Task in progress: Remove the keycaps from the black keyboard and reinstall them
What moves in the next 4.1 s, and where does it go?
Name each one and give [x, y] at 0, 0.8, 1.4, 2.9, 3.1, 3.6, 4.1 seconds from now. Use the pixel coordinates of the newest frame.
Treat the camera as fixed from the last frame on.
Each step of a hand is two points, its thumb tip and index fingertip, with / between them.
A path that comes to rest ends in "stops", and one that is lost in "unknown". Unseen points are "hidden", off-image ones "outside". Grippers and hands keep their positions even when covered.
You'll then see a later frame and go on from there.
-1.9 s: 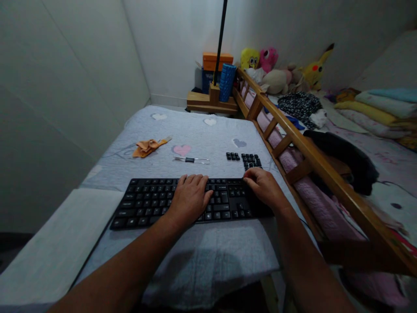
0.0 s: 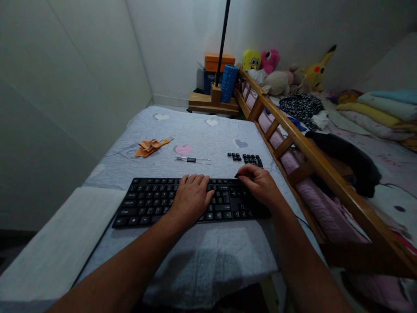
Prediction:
black keycap: [237, 177] [233, 188] [234, 189] [233, 190] stops
right hand: [240, 177]/[238, 177] [234, 185]/[232, 188] stops

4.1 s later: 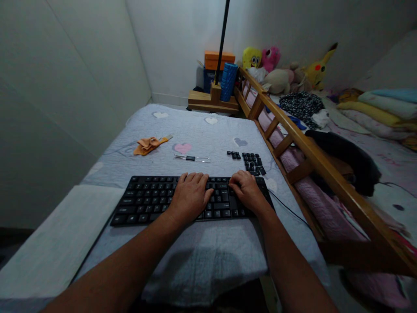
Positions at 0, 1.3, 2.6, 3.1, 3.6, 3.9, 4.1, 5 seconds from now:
black keycap: [234, 157] [234, 157] [239, 178] [236, 186] stops
right hand: [232, 183]/[230, 186] [237, 156]/[236, 156] [241, 179]/[239, 179] [239, 184]/[236, 184] stops

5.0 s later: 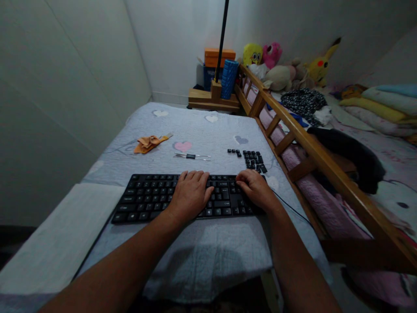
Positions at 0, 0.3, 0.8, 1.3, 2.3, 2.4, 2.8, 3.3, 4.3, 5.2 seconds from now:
right hand: [239, 181]/[237, 184] [239, 182]/[238, 185] [238, 181]/[237, 185] [239, 181]/[239, 184] [238, 181]/[238, 185] [238, 181]/[238, 185] [238, 182]/[238, 184] [244, 176]/[241, 176] [242, 155]/[241, 156] [240, 156]/[237, 157]

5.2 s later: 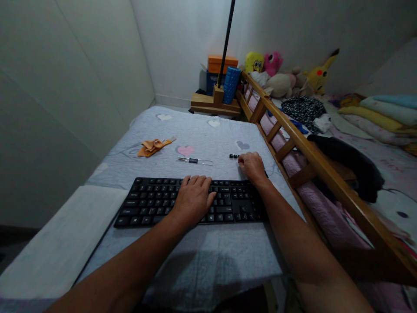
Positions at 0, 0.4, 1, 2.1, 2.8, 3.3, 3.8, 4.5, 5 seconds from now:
black keycap: [240, 162] [247, 177] [245, 188] stops
right hand: [241, 161]/[239, 162] [248, 176]/[246, 176] [245, 186]/[242, 187] [246, 187]/[244, 188] [246, 188]/[243, 191] [244, 189]/[243, 191] [245, 188]/[243, 191] stops

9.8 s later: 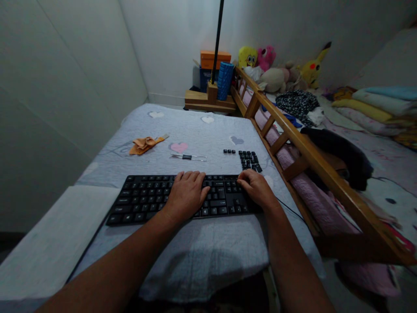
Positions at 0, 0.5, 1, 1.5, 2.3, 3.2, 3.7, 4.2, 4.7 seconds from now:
right hand: [239, 180]/[239, 183] [240, 180]/[238, 183] [240, 181]/[239, 183] [239, 181]/[239, 184] [240, 181]/[239, 184] [242, 176]/[240, 178] [235, 156]/[233, 156] [227, 152]/[224, 150] [226, 150]/[223, 150]

